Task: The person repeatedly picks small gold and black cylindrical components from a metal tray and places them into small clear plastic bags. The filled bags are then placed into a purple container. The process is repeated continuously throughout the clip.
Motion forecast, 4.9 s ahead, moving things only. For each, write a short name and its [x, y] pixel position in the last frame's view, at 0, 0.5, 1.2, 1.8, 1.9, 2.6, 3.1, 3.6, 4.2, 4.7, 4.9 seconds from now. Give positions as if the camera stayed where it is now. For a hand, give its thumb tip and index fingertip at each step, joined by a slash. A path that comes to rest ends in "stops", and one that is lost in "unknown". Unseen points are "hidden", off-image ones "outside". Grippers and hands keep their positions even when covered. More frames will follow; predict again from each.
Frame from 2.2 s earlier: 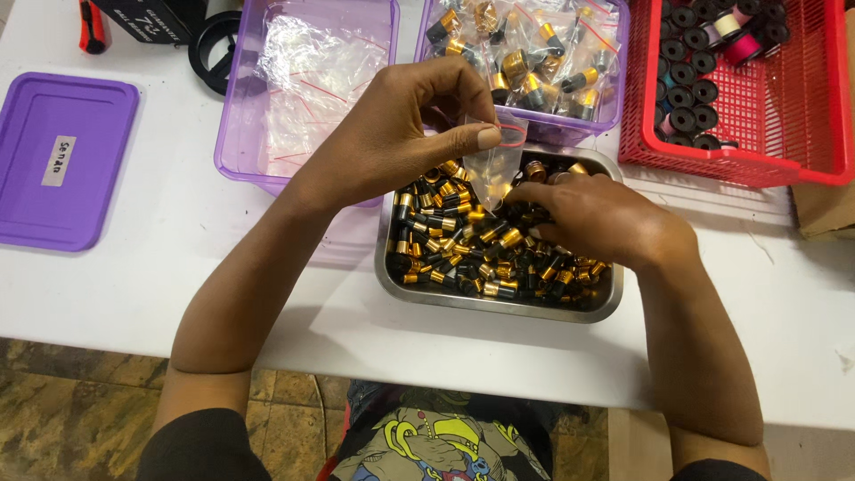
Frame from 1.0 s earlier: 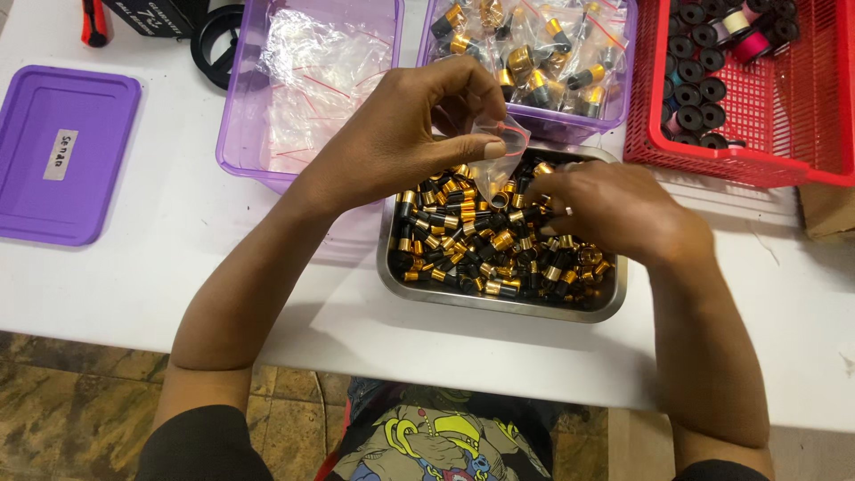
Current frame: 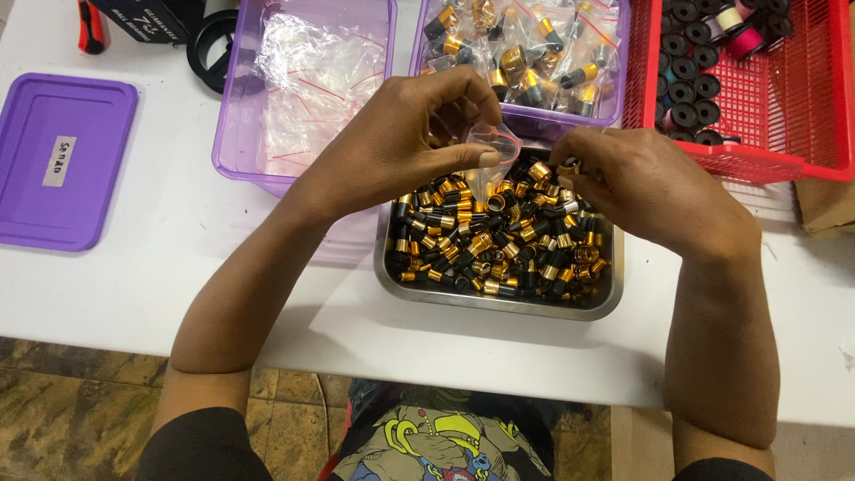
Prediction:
small clear zip bag: [490, 160] [489, 160] [490, 168] [502, 182] [503, 186] [495, 202] [520, 194] [517, 170] [516, 174] [518, 176] [514, 181]
gold and black cylindrical component: [569, 168] hidden hidden [561, 159] [550, 164] [526, 188] [509, 205] [505, 187] [509, 191] [512, 184] [506, 189]
left hand: [505, 166]/[491, 132] [503, 154]/[496, 137] [500, 163]/[490, 150] [509, 193]/[496, 164] [512, 198]/[499, 168] [519, 193]/[495, 165] [523, 198]/[520, 174] [519, 165]/[495, 156] [520, 168]/[503, 159] [529, 162]/[520, 161] [525, 166]/[515, 161]
right hand: [564, 182]/[560, 167] [555, 197]/[544, 174] [576, 201]/[576, 187] [556, 176]/[570, 140] [549, 176]/[563, 148] [523, 212]/[517, 171] [545, 194]/[536, 176] [553, 158]/[563, 153] [541, 160]/[554, 155] [542, 161]/[549, 153] [535, 169]/[542, 156]

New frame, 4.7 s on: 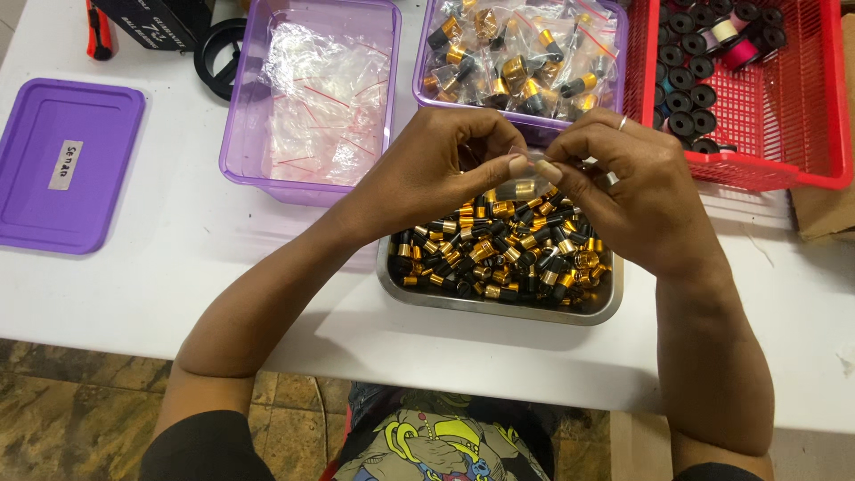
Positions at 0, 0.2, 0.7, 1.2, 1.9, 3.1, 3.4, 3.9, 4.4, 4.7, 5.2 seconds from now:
small clear zip bag: [521, 182] [517, 187] [518, 181] [477, 229] [499, 229] hidden hidden hidden hidden hidden hidden
small clear zip bag: hidden hidden hidden hidden hidden hidden hidden hidden [312, 77] [312, 75] [336, 76]
gold and black cylindrical component: [516, 190] [509, 195] [510, 186] [472, 237] [507, 244] hidden hidden hidden hidden hidden hidden
left hand: [532, 169]/[523, 167] [528, 172]/[518, 167] [517, 169]/[507, 169] [473, 203]/[474, 206] [457, 202]/[466, 193] [287, 110]/[290, 101] [306, 133]/[302, 128] [337, 157]/[325, 142] [304, 76]/[300, 101] [305, 75]/[295, 99] [309, 88]/[314, 91]
right hand: [544, 167]/[551, 160] [538, 175]/[544, 163] [527, 183]/[526, 167] [490, 222]/[489, 222] [522, 214]/[531, 185] [616, 57]/[621, 65] [624, 172]/[619, 177] [613, 184]/[609, 187] [596, 190]/[596, 195] [592, 195]/[591, 198] [573, 201]/[575, 200]

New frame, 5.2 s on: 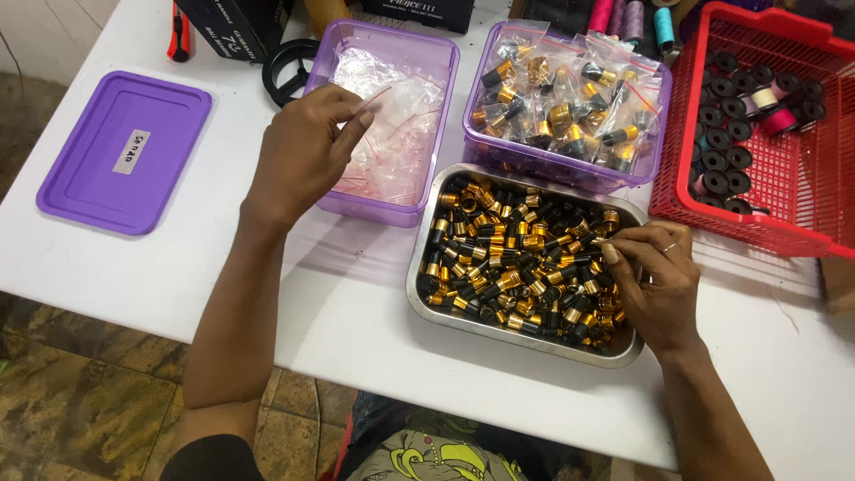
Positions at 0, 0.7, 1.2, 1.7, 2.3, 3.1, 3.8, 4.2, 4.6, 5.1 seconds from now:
small clear zip bag: [398, 106] [525, 269] [530, 274] [515, 243] [513, 253] [513, 258] [516, 274] [521, 284] [514, 238] [496, 245]
gold and black cylindrical component: [600, 247] [608, 241] [594, 287] hidden hidden hidden hidden hidden hidden hidden
left hand: [373, 114]/[375, 116] [514, 252]/[518, 252] [536, 256]/[537, 251] [514, 224]/[529, 206] [514, 226]/[511, 229] [504, 219]/[504, 226] [515, 237]/[515, 246] [519, 248]/[521, 250] [522, 262]/[532, 204] [513, 265]/[528, 218]
right hand: [605, 245]/[607, 244] [606, 262]/[610, 237] [546, 265]/[548, 255] [533, 233]/[529, 222] [520, 246]/[517, 228] [538, 237]/[515, 218] [535, 259]/[530, 253] [519, 276]/[531, 273] [517, 233]/[528, 231] [497, 251]/[518, 244]

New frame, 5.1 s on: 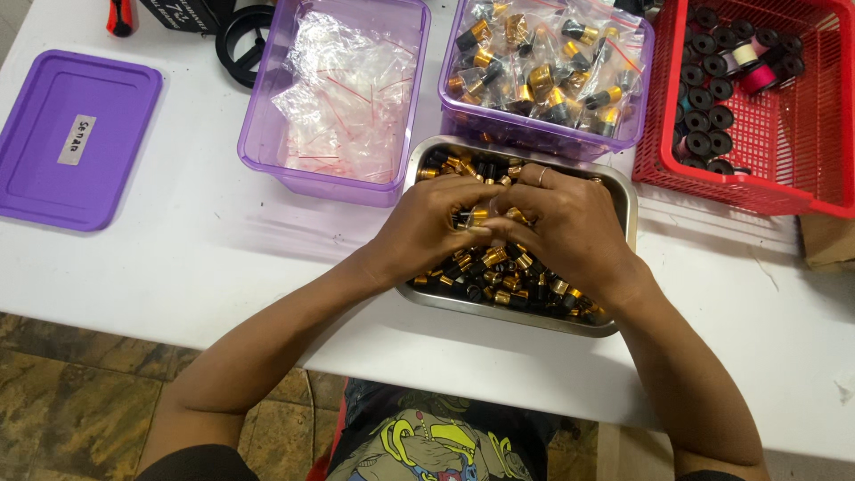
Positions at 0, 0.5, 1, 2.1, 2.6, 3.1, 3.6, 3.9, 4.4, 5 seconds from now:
small clear zip bag: [481, 218] [474, 195] [472, 197] [483, 211] [492, 201] [513, 192] [509, 208] [503, 211] [510, 213] [504, 215]
gold and black cylindrical component: hidden [494, 189] hidden hidden [479, 216] [497, 224] stops
gold and black cylindrical component: hidden hidden hidden [488, 226] [498, 209] [519, 205] [524, 212] [512, 208] [517, 220] [511, 214]
left hand: [499, 238]/[513, 187] [491, 200]/[499, 166] [495, 204]/[502, 167] [504, 223]/[507, 185] [511, 240]/[506, 166] [503, 211]/[502, 186] [491, 193]/[485, 177] [495, 193]/[491, 193] [502, 200]/[500, 198] [499, 193]/[498, 200]
right hand: [482, 224]/[503, 215] [508, 200]/[506, 190] [459, 251]/[465, 247] [491, 231]/[492, 208] [506, 215]/[508, 207] [530, 200]/[526, 174] [527, 194]/[523, 184] [518, 192]/[518, 191] [519, 195]/[518, 195] [513, 196]/[511, 203]

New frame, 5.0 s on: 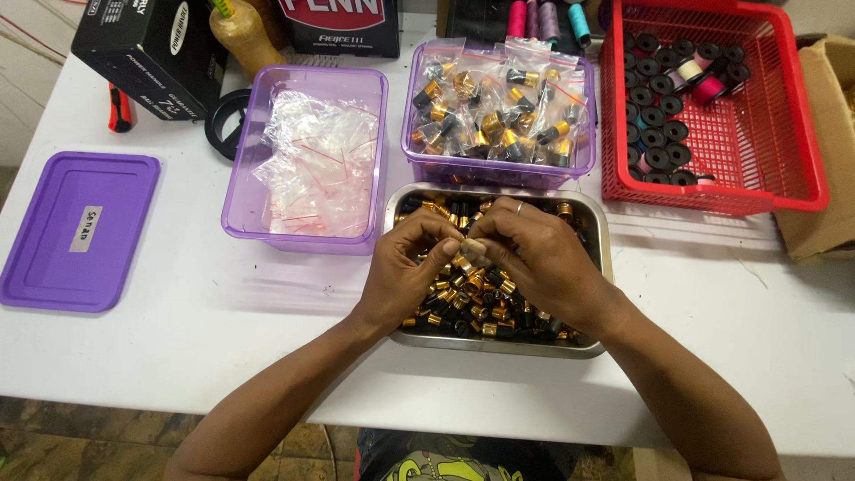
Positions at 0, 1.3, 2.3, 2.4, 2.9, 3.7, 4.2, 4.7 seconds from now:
small clear zip bag: [469, 255] [464, 260] [559, 137] [556, 148] hidden hidden hidden hidden
left hand: [460, 236]/[462, 242] [456, 235]/[458, 241] [382, 229]/[387, 225] [335, 209]/[333, 200] [314, 180]/[288, 184] [283, 153]/[275, 144] [269, 161]/[273, 151] [305, 142]/[310, 106]
right hand: [473, 237]/[473, 243] [467, 246]/[464, 246] [572, 140]/[585, 139] [570, 152]/[583, 132] [554, 147]/[581, 132] [534, 188]/[547, 170] [541, 206]/[543, 182] [542, 223]/[543, 194]

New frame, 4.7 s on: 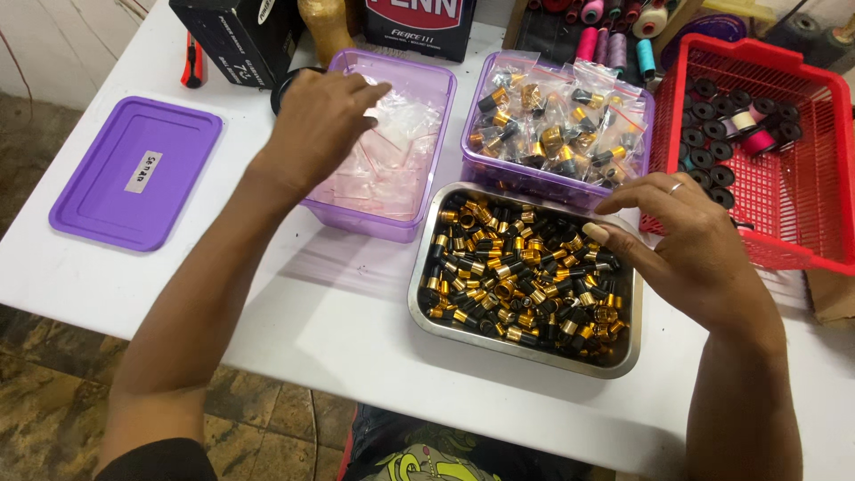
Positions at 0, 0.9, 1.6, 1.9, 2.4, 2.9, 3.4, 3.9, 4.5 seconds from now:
small clear zip bag: hidden hidden hidden hidden [416, 150] [546, 206] [510, 242] [504, 253] [505, 276]
left hand: [372, 127]/[385, 94] [350, 161]/[341, 161] [328, 158]/[322, 160] [337, 143]/[327, 127] [399, 144]/[386, 123] [523, 219]/[520, 180] [519, 218]/[523, 212] [518, 236]/[527, 216] [525, 256]/[519, 253]
right hand: [594, 238]/[599, 211] [574, 275]/[565, 243] [572, 281]/[563, 246] [573, 279]/[563, 245] [556, 252]/[550, 214] [567, 217]/[590, 173] [535, 235]/[540, 215] [533, 258]/[530, 242] [528, 277]/[536, 258]

